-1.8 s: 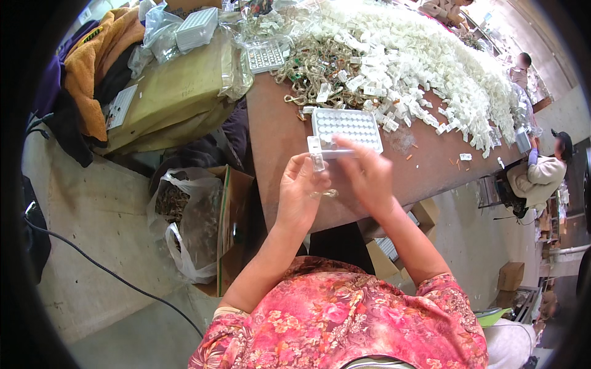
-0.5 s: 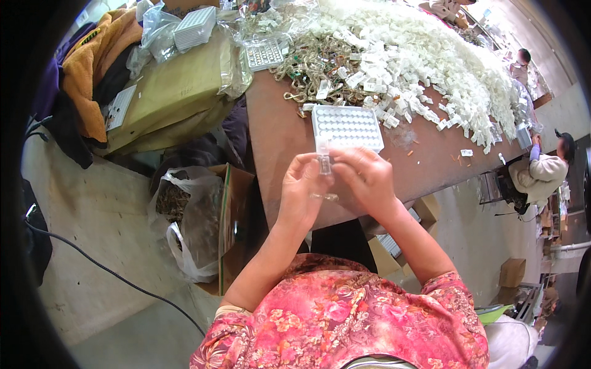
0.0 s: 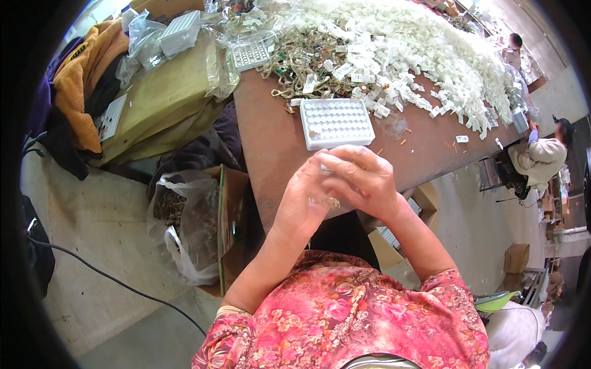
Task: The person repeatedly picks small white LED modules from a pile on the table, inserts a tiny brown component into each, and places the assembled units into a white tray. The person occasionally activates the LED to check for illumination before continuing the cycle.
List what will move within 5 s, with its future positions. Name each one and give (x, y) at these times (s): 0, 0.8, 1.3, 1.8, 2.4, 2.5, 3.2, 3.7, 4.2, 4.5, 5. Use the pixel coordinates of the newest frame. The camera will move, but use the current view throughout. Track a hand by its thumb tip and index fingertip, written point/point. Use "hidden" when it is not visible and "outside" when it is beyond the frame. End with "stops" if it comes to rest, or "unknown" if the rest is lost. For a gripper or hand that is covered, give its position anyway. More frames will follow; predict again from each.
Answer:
small white LED module with coiled wire: (326, 170) (325, 162) (330, 167) (332, 166) (328, 165) (332, 168) (337, 177) (342, 181) (332, 178) stops
tiny thin tab: hidden hidden hidden hidden (391, 134) (380, 151) (341, 170) hidden hidden hidden hidden
left hand: (311, 158)/(329, 154) (313, 160)/(319, 152) (319, 167)/(324, 157) (322, 167)/(327, 156) (317, 165)/(324, 154) (321, 166)/(329, 156) (335, 164)/(338, 166) (342, 167)/(343, 169) (329, 162)/(334, 163) (329, 162)/(335, 163) unknown
right hand: (330, 178)/(327, 158) (397, 141)/(396, 136) (395, 129)/(393, 131) (394, 132)/(390, 130) (396, 137)/(395, 131) (391, 142)/(389, 139) (347, 169)/(344, 170) (351, 164)/(350, 167) (346, 159)/(340, 164) stops

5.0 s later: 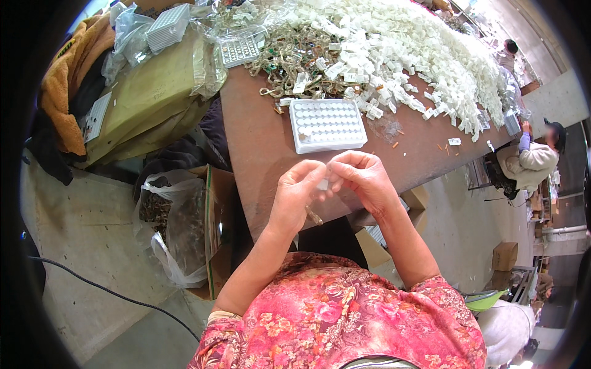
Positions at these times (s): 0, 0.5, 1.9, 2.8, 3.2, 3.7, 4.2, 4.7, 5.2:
small white LED module with coiled wire: (322, 184) (323, 185) (327, 185) (319, 179) (321, 179) (332, 189) (330, 176) (334, 179) (336, 180)
right hand: (338, 164)/(330, 166) (340, 164)/(330, 166) (337, 166)/(334, 169) (362, 139)/(360, 141) (363, 169)/(365, 169) (340, 169)/(337, 171) (346, 170)/(346, 167) (347, 172)/(349, 170) (349, 181)/(352, 175)

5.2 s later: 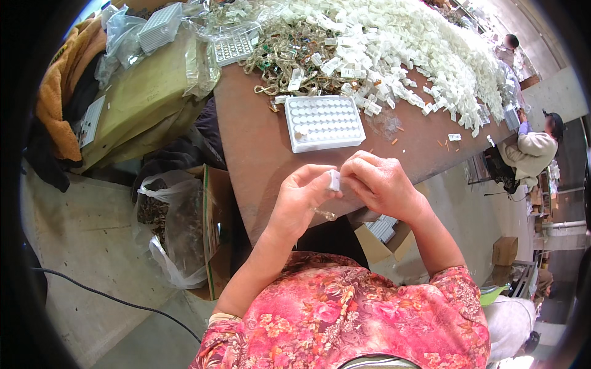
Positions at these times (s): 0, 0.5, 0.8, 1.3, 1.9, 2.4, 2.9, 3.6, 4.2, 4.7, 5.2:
small white LED module with coiled wire: (334, 180) (334, 180) (333, 178) (332, 178) (336, 192) hidden hidden hidden hidden hidden hidden
coiled LED wire with green circuit board: hidden hidden hidden hidden hidden hidden (252, 17) (349, 182) (349, 169) (351, 176) (395, 179)
left hand: (324, 173)/(333, 169) (325, 173)/(333, 169) (321, 171)/(332, 168) (323, 172)/(333, 169) (336, 190)/(336, 186) (261, 54)/(262, 46) (249, 20)/(248, 15) (341, 167)/(340, 149) (343, 187)/(340, 183) (351, 187)/(350, 182) (372, 110)/(379, 106)
right hand: (347, 180)/(350, 175) (348, 173)/(350, 171) (343, 173)/(347, 169) (341, 173)/(345, 171) (358, 176)/(359, 165) (380, 184)/(377, 181) (375, 182)/(373, 178) (351, 158)/(347, 150) (366, 163)/(355, 155) (366, 173)/(352, 156) (409, 174)/(406, 161)

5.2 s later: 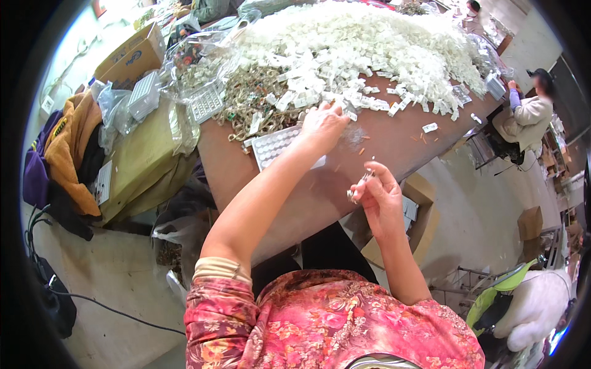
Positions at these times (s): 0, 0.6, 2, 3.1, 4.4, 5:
coiled LED wire with green circuit board: (360, 186) (312, 192) (320, 225) (288, 209) (279, 212) (277, 216)
small white hinged LED module case: hidden (302, 186) (291, 201) (260, 182) (261, 178) (269, 186)
left hand: (335, 129)/(340, 123) (292, 188)/(292, 182) (294, 211)/(288, 209) (252, 186)/(256, 182) (259, 187)/(260, 180) (261, 187)/(265, 181)
right hand: (371, 179)/(368, 167) (313, 174)/(314, 173) (306, 211)/(314, 214) (288, 175)/(285, 163) (273, 185)/(270, 181) (272, 183)/(262, 178)

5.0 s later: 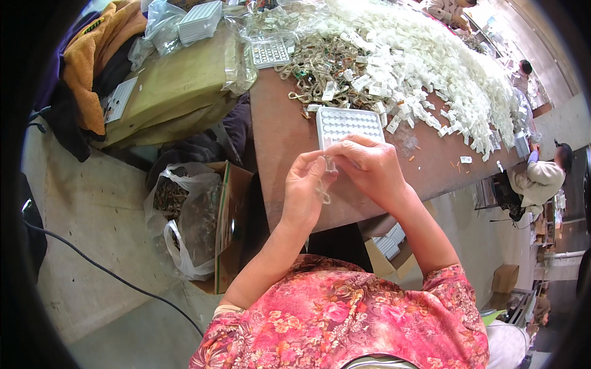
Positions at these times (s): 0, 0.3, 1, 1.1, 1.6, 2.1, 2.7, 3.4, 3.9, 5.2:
coiled LED wire with green circuit board: (323, 193) (321, 195) (322, 196) (322, 195) (318, 193) (313, 190) (310, 189) (310, 190) (319, 191) (325, 197)
small white hinged LED module case: (330, 161) (329, 160) (326, 163) (324, 161) (315, 151) (313, 150) (309, 151) (309, 151) (318, 153) (330, 153)
thin white dimpled battery tray: (350, 125) (350, 125) (350, 125) (350, 125) (348, 131) (387, 105) (453, 161) (442, 163) (441, 154) (441, 154)
left hand: (318, 158)/(322, 153) (317, 157)/(323, 152) (314, 156)/(318, 150) (315, 155)/(319, 150) (303, 154)/(308, 150) (300, 155)/(306, 150) (298, 158)/(303, 150) (297, 156)/(303, 150) (306, 157)/(312, 153) (322, 160)/(323, 155)
right hand: (337, 159)/(330, 150) (337, 153)/(330, 143) (334, 171)/(328, 155) (332, 172)/(325, 156) (360, 152)/(367, 146) (410, 129)/(414, 128) (459, 182)/(461, 184) (432, 177)/(437, 167) (392, 129)/(392, 121) (342, 165)/(338, 157)

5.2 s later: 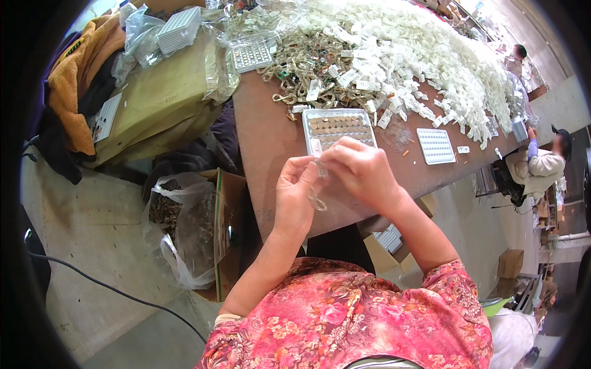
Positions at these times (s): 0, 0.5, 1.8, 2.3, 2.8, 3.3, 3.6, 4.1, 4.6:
coiled LED wire with green circuit board: (317, 202) (319, 210) (344, 214) (343, 201) (337, 204) (340, 206) (339, 204) (335, 205) (332, 205)
small white hinged LED module case: (318, 156) (326, 165) (341, 188) (336, 174) (333, 176) (337, 178) (335, 178) (338, 179) (344, 183)
left hand: (310, 164)/(311, 158) (313, 170)/(319, 164) (334, 183)/(339, 177) (325, 173)/(331, 164) (320, 175)/(326, 163) (325, 180)/(331, 166) (323, 178)/(329, 165) (324, 175)/(334, 163) (330, 178)/(339, 168)
right hand: (332, 168)/(327, 160) (337, 155)/(334, 146) (345, 190)/(344, 177) (377, 170)/(383, 153) (366, 200)/(365, 187) (369, 210)/(368, 192) (371, 217)/(370, 208) (362, 180)/(360, 174) (359, 185)/(349, 169)

